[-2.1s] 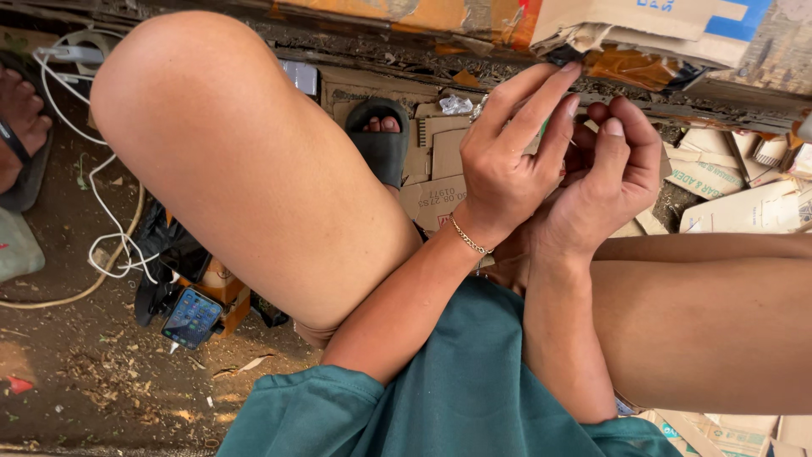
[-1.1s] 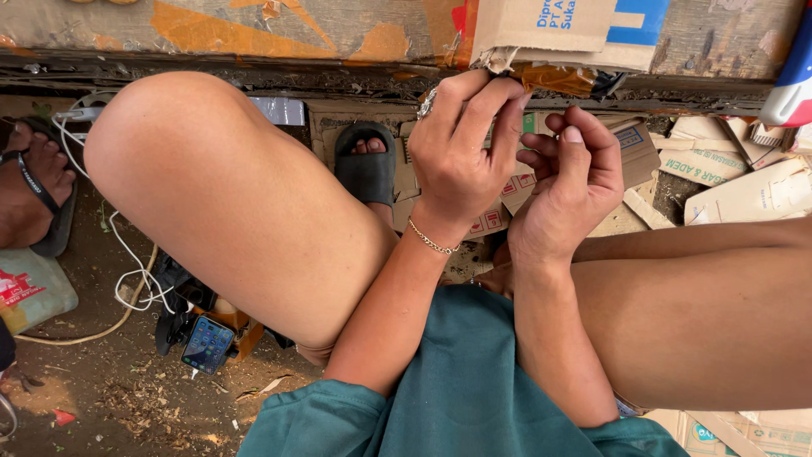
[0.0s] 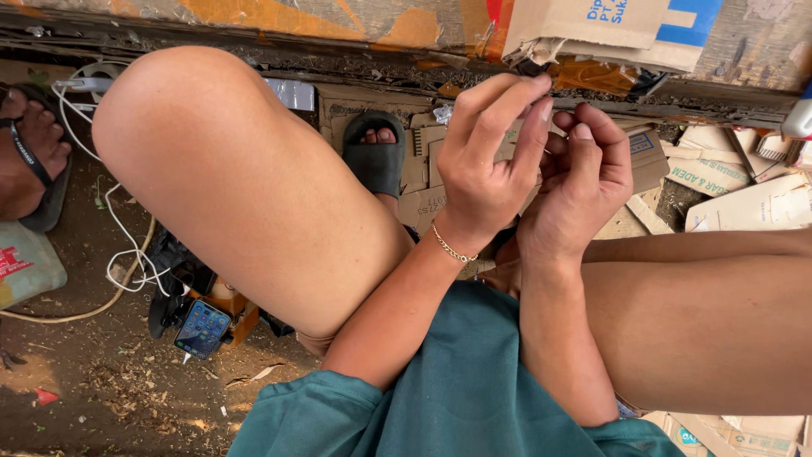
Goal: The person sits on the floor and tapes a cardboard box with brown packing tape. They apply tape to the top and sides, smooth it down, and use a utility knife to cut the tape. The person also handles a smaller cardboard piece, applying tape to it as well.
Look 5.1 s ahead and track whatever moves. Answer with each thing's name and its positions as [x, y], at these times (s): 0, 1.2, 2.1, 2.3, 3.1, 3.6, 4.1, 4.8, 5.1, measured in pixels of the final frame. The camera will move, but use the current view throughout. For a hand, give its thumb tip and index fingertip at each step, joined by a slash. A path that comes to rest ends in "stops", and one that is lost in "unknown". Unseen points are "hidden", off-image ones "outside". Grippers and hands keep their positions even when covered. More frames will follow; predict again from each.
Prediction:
brown packing tape piece: [594, 76] [594, 76] [594, 76] [594, 76] [616, 75] [614, 80] [615, 73] stops
left hand: [549, 105]/[535, 85] [527, 94]/[531, 107] [513, 111]/[527, 89] [524, 110]/[534, 76] [538, 118]/[553, 93] [557, 126]/[575, 88] [563, 107]/[591, 84] [585, 97]/[592, 91] [586, 104]/[591, 99]
right hand: [586, 128]/[584, 114] [587, 129]/[586, 113] [567, 125]/[594, 98] [573, 121]/[594, 101] [618, 90]/[631, 94] [621, 90]/[612, 109] [615, 94]/[613, 105] [618, 114]/[617, 101] [617, 107]/[603, 103]

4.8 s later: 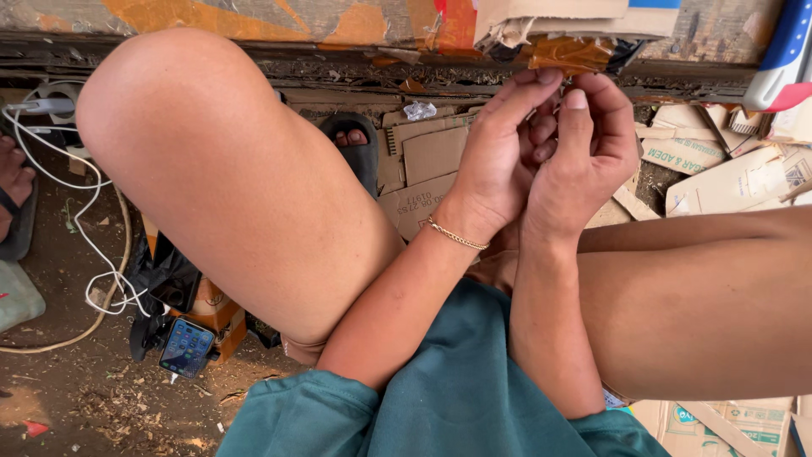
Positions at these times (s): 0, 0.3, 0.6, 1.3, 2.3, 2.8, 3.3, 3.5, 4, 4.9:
brown packing tape piece: [570, 55] [576, 56] [579, 54] [586, 52] [579, 50] [548, 45] [554, 37] [557, 37] [551, 43] [543, 50]
left hand: [544, 83]/[552, 76] [546, 90]/[551, 84] [548, 91]/[554, 85] [534, 93]/[544, 96] [543, 83]/[551, 74] [529, 85]/[536, 84] [505, 99]/[513, 104] [516, 83]/[527, 62] [535, 75]/[539, 72] [559, 83]/[543, 75]
right hand: [579, 97]/[577, 85] [577, 90]/[563, 87] [586, 72]/[573, 87] [583, 81]/[567, 84] [577, 88]/[563, 85] [573, 83]/[555, 86] [549, 67]/[539, 82] [552, 73]/[541, 91] [581, 92]/[565, 77] [587, 75]/[564, 71]

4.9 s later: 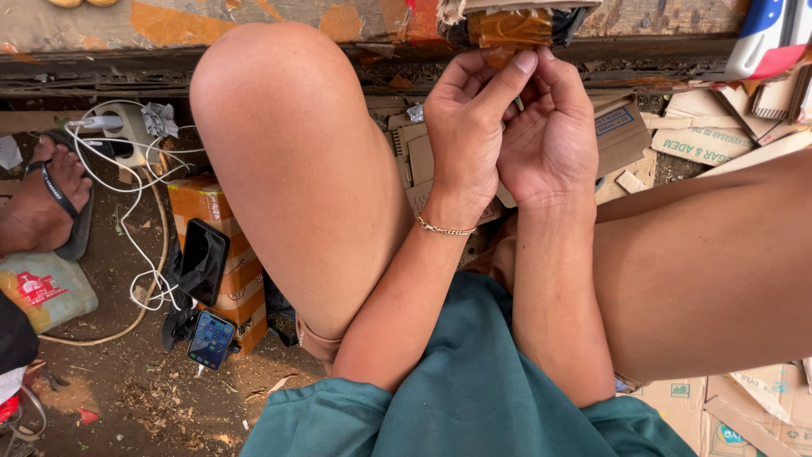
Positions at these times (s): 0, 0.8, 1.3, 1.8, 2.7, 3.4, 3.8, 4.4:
brown packing tape piece: [510, 33] [527, 43] [540, 35] [540, 37] [536, 44] [537, 38] [527, 46] [519, 57]
left hand: [523, 62]/[511, 57] [525, 63]/[515, 63] [512, 65]/[523, 67] [513, 70]/[523, 73] [514, 79]/[522, 81] [512, 87]/[529, 77] [471, 114]/[498, 103] [461, 79]/[508, 96]
right hand: [555, 54]/[534, 53] [563, 88]/[559, 84] [558, 62]/[545, 64] [552, 74]/[542, 87] [537, 82]/[516, 87] [531, 66]/[530, 66] [521, 58]/[526, 82] [526, 93]/[518, 106]

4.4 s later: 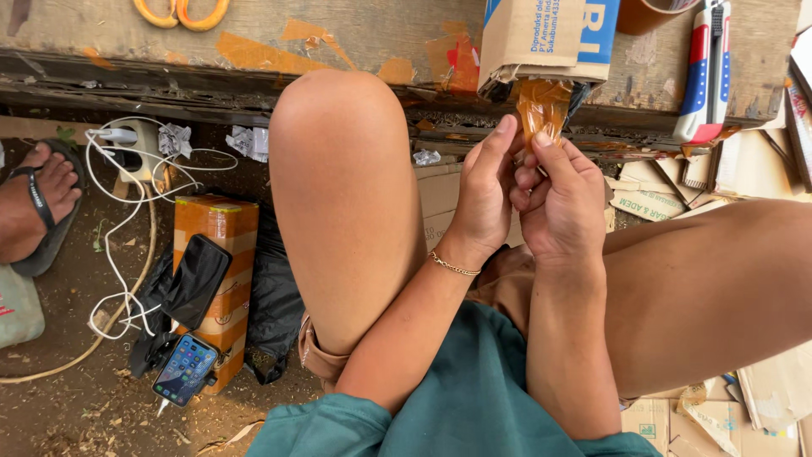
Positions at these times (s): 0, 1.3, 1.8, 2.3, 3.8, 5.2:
brown packing tape piece: [542, 109] [552, 121] [547, 128] [553, 128] [557, 125] [561, 120]
left hand: [503, 117]/[535, 135] [560, 139]/[578, 150] [565, 141]/[586, 143] [569, 142]/[588, 141] [539, 100]/[549, 114] [545, 107]/[558, 119]
right hand: [545, 136]/[539, 145] [634, 177]/[636, 161] [570, 92]/[519, 87] [567, 99]/[539, 92] [571, 88]/[527, 94] [588, 100]/[538, 101]

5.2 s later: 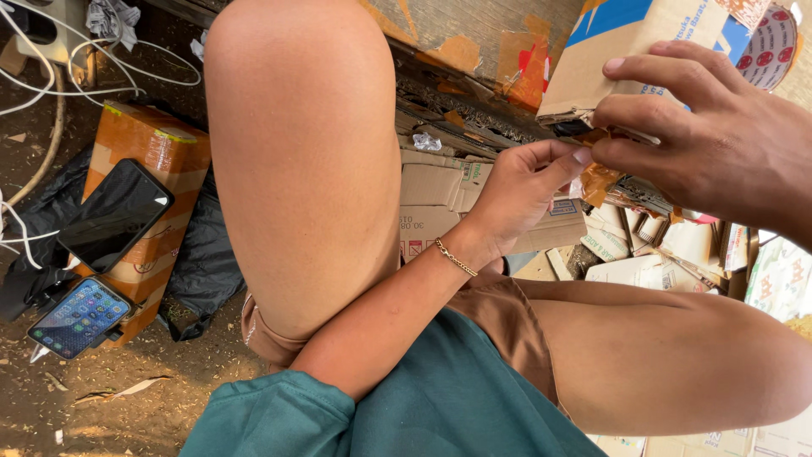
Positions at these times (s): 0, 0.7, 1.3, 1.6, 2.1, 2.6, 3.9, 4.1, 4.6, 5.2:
brown packing tape piece: [599, 175] [605, 166] [597, 168] [607, 165] stops
left hand: [587, 155]/[591, 169] [584, 161]/[586, 164] [583, 168]/[578, 176] [584, 168]/[586, 175] [581, 161]/[589, 170] [578, 166]/[584, 172] [571, 170]/[564, 169] [568, 166]/[559, 165] [562, 163]/[549, 157] [544, 160]/[531, 158]
right hand: [634, 167]/[591, 151] [607, 180]/[637, 172] [606, 162]/[628, 197] [555, 222]/[621, 204] [606, 195]/[622, 215] [631, 194]/[643, 207] [656, 183]/[668, 181] [656, 182]/[667, 182] [660, 182]/[673, 187] [654, 183]/[676, 185]

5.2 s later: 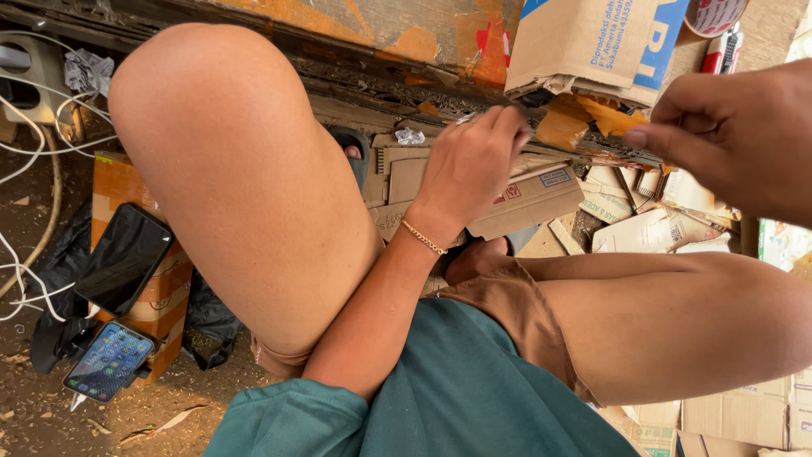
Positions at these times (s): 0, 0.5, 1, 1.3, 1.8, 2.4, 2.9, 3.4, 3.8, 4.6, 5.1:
brown packing tape piece: [586, 121] [577, 126] [557, 132] [557, 131] [552, 129] [545, 140] [542, 143] [553, 152] [553, 153] [596, 143] [580, 130]
left hand: [524, 131]/[512, 132] [593, 136]/[581, 163] [569, 145]/[562, 164] [568, 144]/[557, 167] [564, 154]/[549, 171] [553, 162]/[532, 191] [544, 164]/[527, 182] [554, 175]/[545, 198] [542, 179]/[544, 196] [558, 233]/[550, 264] [608, 178]/[575, 147]
right hand: [637, 135]/[659, 133] [578, 180]/[593, 204] [609, 169]/[609, 173] [599, 139]/[592, 164] [581, 141]/[582, 162] [568, 165]/[575, 166] [584, 177]/[588, 176] [582, 187]/[572, 184] [595, 173]/[606, 157] [610, 151]/[600, 129] [601, 139]/[606, 113]

